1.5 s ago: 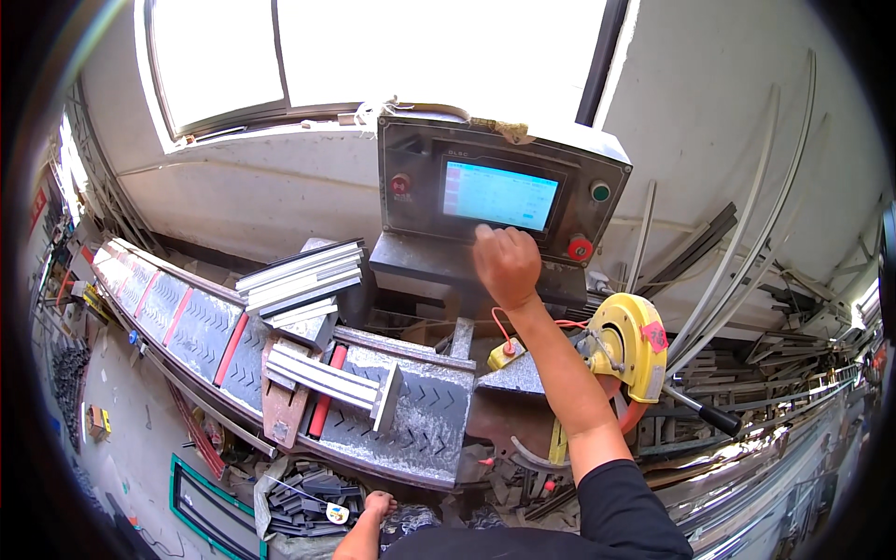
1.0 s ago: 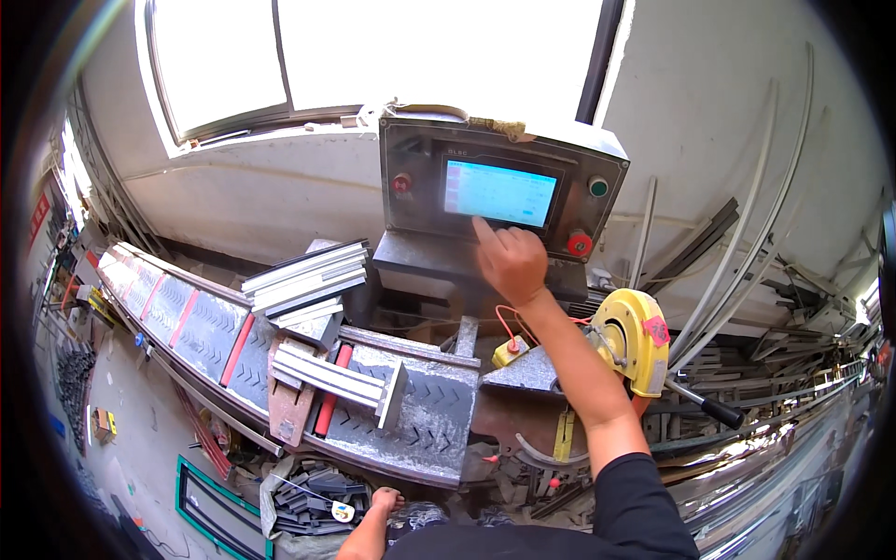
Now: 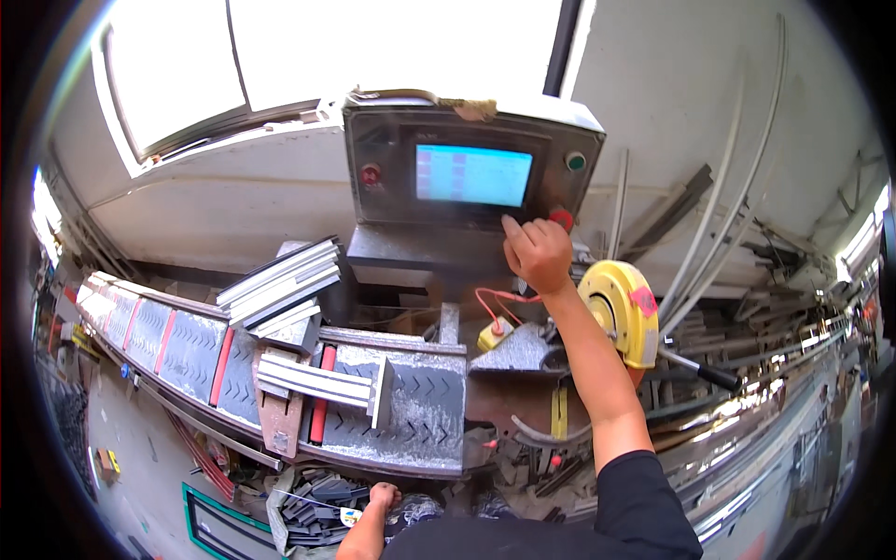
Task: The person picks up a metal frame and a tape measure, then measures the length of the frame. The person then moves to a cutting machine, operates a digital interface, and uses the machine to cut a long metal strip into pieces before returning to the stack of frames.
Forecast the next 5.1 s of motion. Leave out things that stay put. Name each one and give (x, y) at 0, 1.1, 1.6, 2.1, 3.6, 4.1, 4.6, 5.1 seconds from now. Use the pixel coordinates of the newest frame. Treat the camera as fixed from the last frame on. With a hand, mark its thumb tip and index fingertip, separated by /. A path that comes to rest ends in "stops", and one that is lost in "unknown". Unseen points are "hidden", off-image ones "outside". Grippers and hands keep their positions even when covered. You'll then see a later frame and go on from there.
long dark metal strip: hidden hidden (568, 408) (512, 404) (380, 378) (422, 383) (423, 377) (432, 377)
long dark metal strip: hidden hidden (567, 406) (511, 402) (380, 375) (423, 380) (423, 375) (433, 375)
left hand: (395, 486)/(398, 490) (472, 496)/(471, 499) (465, 496)/(464, 499) (446, 461)/(443, 461) (383, 387)/(381, 385) (428, 388)/(425, 385) (423, 390)/(422, 380) (468, 393)/(464, 382)
right hand: (513, 234)/(507, 217) (633, 380)/(636, 370) (601, 403)/(608, 392) (461, 408)/(461, 397) (519, 411)/(517, 414) (506, 394)/(502, 399) (516, 383)/(507, 395) (517, 385)/(511, 395)

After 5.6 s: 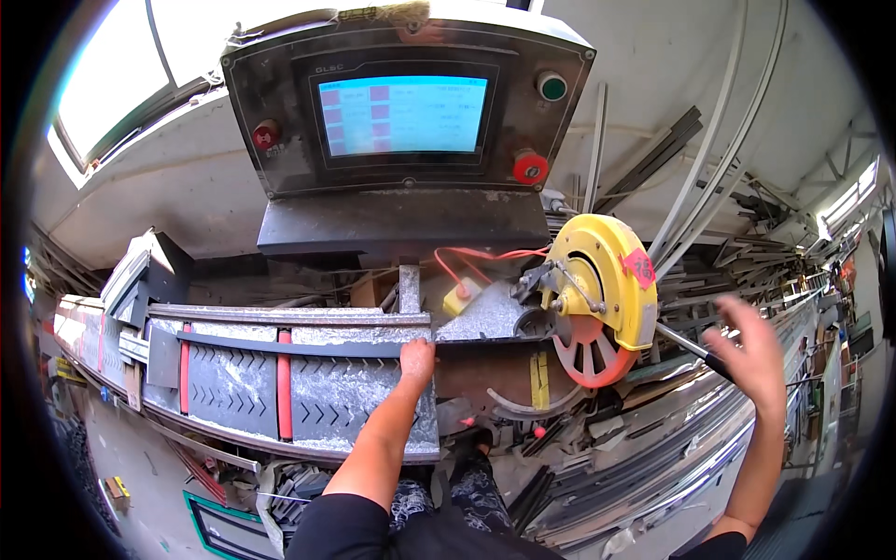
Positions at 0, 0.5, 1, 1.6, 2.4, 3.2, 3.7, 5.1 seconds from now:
yellow chop saw head with lever handle: (605, 280) (604, 329) (591, 349) (601, 337) (607, 335) (608, 334) (602, 339) (549, 336)
long dark metal strip: (357, 349) (380, 350) (374, 348) (339, 352) (340, 348) (341, 348) (343, 352) (404, 345)
long dark metal strip: (357, 346) (381, 347) (374, 346) (339, 349) (339, 345) (341, 345) (343, 349) (404, 343)
right hand: (709, 336)/(726, 304) (659, 442)/(664, 432) (609, 468)/(617, 473) (613, 463)/(624, 469) (623, 461)/(633, 466) (624, 462)/(633, 465) (614, 463)/(624, 469) (573, 461)/(582, 465)

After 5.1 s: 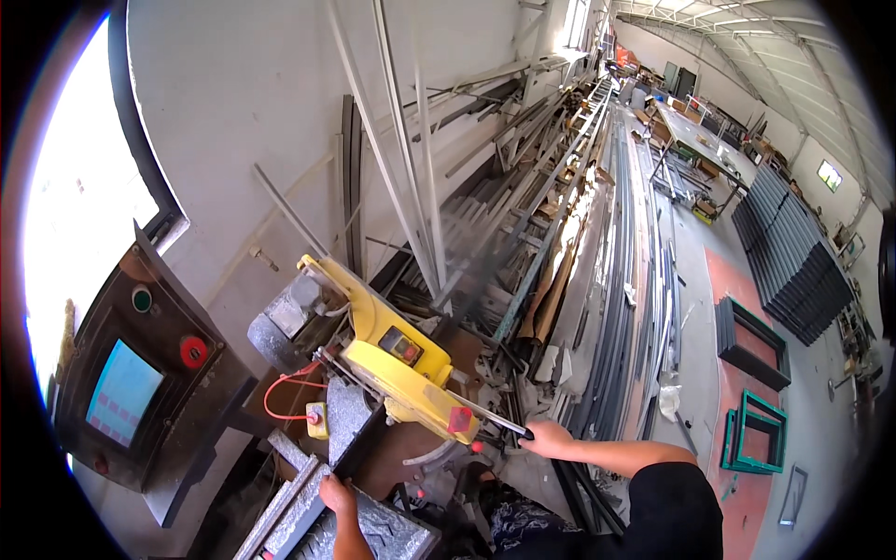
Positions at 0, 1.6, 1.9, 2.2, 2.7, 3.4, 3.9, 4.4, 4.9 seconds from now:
yellow chop saw head with lever handle: (403, 381) (376, 345) (353, 330) (347, 345) (347, 345) hidden hidden hidden hidden
long dark metal strip: (330, 487) (347, 537) (395, 551) outside outside hidden hidden hidden hidden
long dark metal strip: (329, 486) (348, 531) (396, 540) outside outside outside outside hidden hidden
left hand: (348, 481)/(336, 482) (399, 506)/(377, 502) (453, 500)/(432, 504) (513, 492)/(500, 504) (521, 513)/(512, 522) outside unknown
right hand: (520, 444)/(532, 436) (483, 380)/(505, 353) (428, 327)/(451, 294) (426, 327)/(407, 289) outside outside unknown

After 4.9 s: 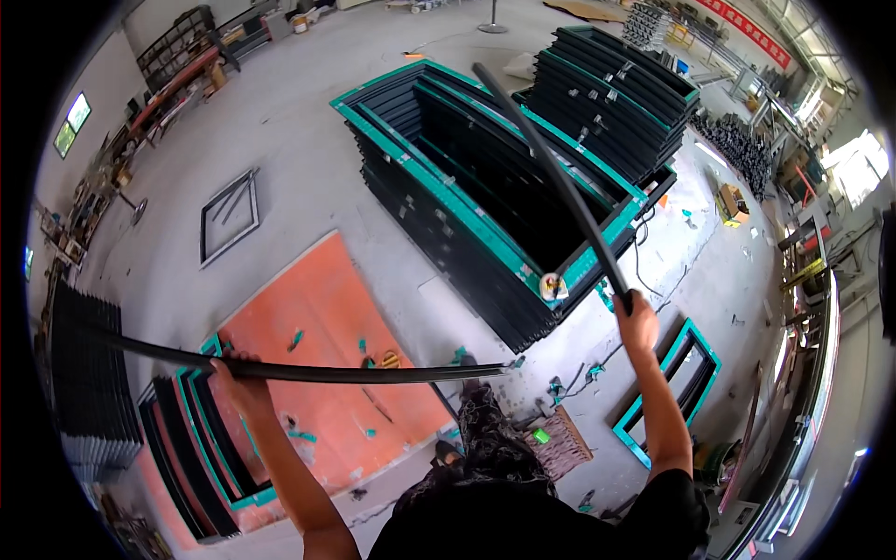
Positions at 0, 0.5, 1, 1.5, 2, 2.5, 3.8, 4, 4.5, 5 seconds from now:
long dark metal strip: (266, 371) (231, 125) (415, 108) (434, 131) (431, 180) (416, 174) (411, 170) (410, 168) (431, 186) (428, 186)
long dark metal strip: (602, 252) (609, 241) (604, 224) (607, 217) stops
left hand: (215, 361)/(227, 349) (222, 103)/(233, 120) (401, 113)/(384, 113) (404, 120)/(402, 113) (407, 158)/(408, 156) (409, 168)/(410, 166) (410, 166)/(412, 165) (408, 164)/(411, 163) (406, 166)/(408, 164) (387, 178)/(414, 158)
right hand: (617, 299)/(629, 298) (607, 226)/(616, 227) (590, 187)/(597, 177) (451, 148)/(466, 151) (446, 200)/(457, 210) (452, 205)/(460, 212) (460, 199)/(467, 208) (457, 198)/(464, 206) (452, 199)/(459, 216) (450, 200)/(458, 214)

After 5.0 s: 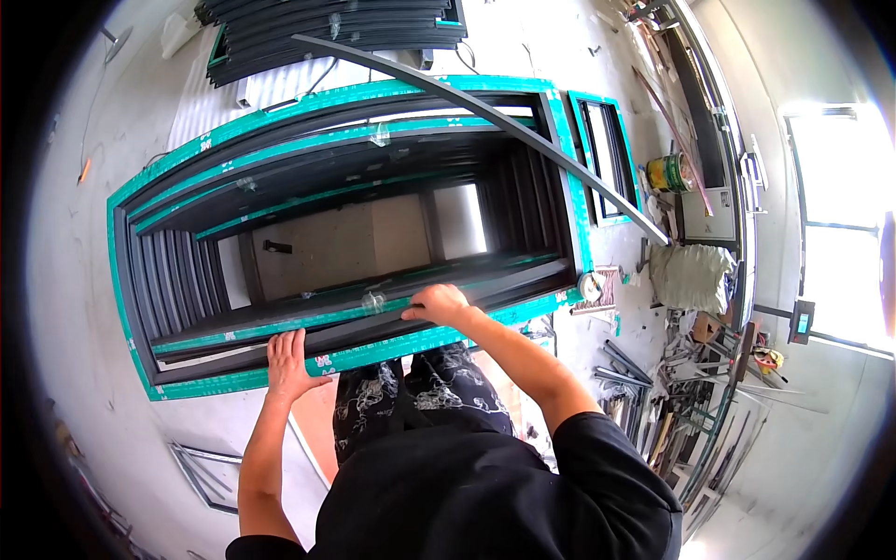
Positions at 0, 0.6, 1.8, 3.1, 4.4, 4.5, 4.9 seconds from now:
long dark metal strip: (364, 332) (362, 338) (367, 338) (370, 336) (373, 345) (374, 345) (356, 355)
left hand: (326, 379)/(301, 330) (322, 374)/(301, 338) (322, 377)/(300, 340) (367, 357)/(351, 330) (365, 350)/(346, 326) (371, 351)/(347, 330) (379, 321)/(350, 287)
right hand: (405, 317)/(421, 310) (443, 330)/(448, 298) (520, 329)/(513, 280) (512, 297)/(515, 291) (510, 274)/(510, 271) (520, 208)/(519, 194) (558, 171)/(565, 166)

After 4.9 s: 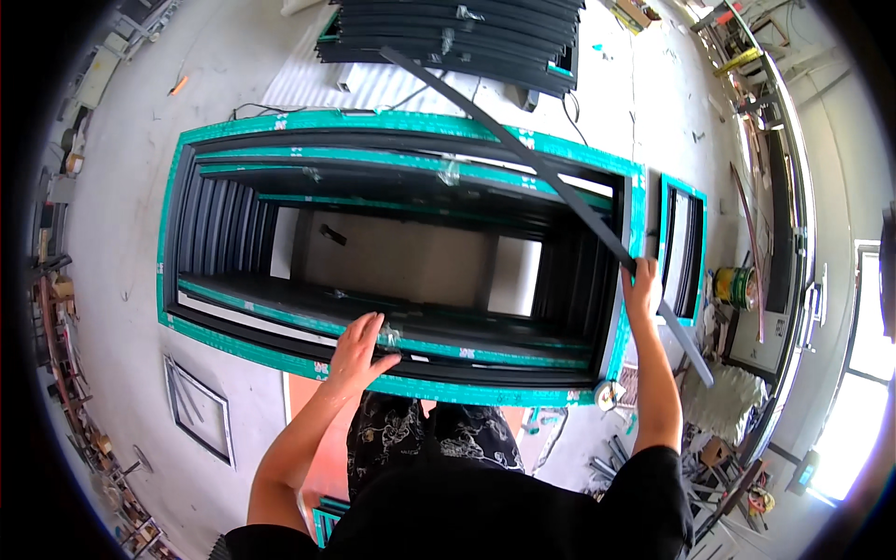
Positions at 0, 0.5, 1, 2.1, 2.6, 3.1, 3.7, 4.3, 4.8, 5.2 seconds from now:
long dark metal strip: (577, 204) (420, 200) (383, 161) (418, 169) (428, 179) (443, 160) (439, 156) (440, 160) (409, 181) (395, 218)
left hand: (396, 358)/(380, 315) (343, 177)/(361, 177) (319, 149)/(332, 151) (313, 153)/(326, 152) (315, 158)/(318, 170) (398, 159)/(400, 110) (409, 151)/(398, 109) (411, 151)/(395, 111) (424, 137)/(409, 102) (409, 148)/(393, 116)
right hand: (627, 268)/(636, 264) (489, 233)/(481, 207) (485, 192)/(481, 167) (516, 181)/(531, 183) (562, 192)/(555, 194) (565, 165)/(556, 173) (565, 157)/(553, 165) (587, 170)/(578, 176) (592, 197)/(590, 203) (595, 267)/(587, 267)

